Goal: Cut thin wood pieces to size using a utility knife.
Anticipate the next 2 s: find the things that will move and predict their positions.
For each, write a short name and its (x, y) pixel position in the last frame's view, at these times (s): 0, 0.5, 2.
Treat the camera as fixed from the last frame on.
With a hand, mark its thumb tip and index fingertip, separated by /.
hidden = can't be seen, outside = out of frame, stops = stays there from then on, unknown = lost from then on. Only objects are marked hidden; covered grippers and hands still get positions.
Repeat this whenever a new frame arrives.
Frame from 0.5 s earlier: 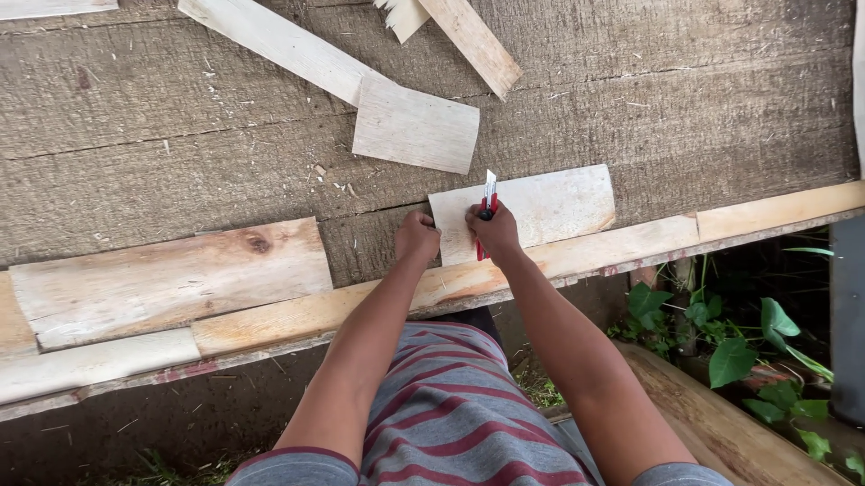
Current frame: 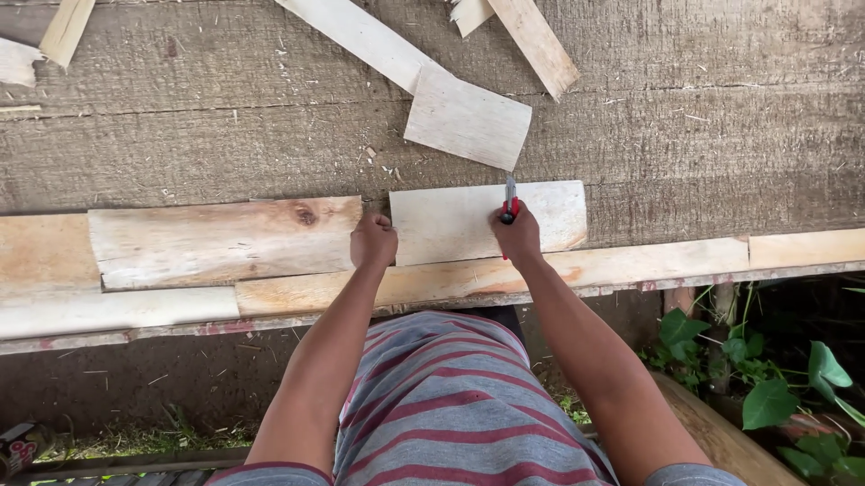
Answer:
red utility knife: (510, 208) (583, 222) (569, 217)
wide pale rectangular wood veneer sheet: (487, 221) (483, 222) (465, 223)
left hand: (392, 229)/(389, 226) (398, 239)/(379, 196) (385, 241)/(376, 209)
right hand: (493, 215)/(502, 218) (561, 222)/(595, 213) (544, 223)/(561, 223)

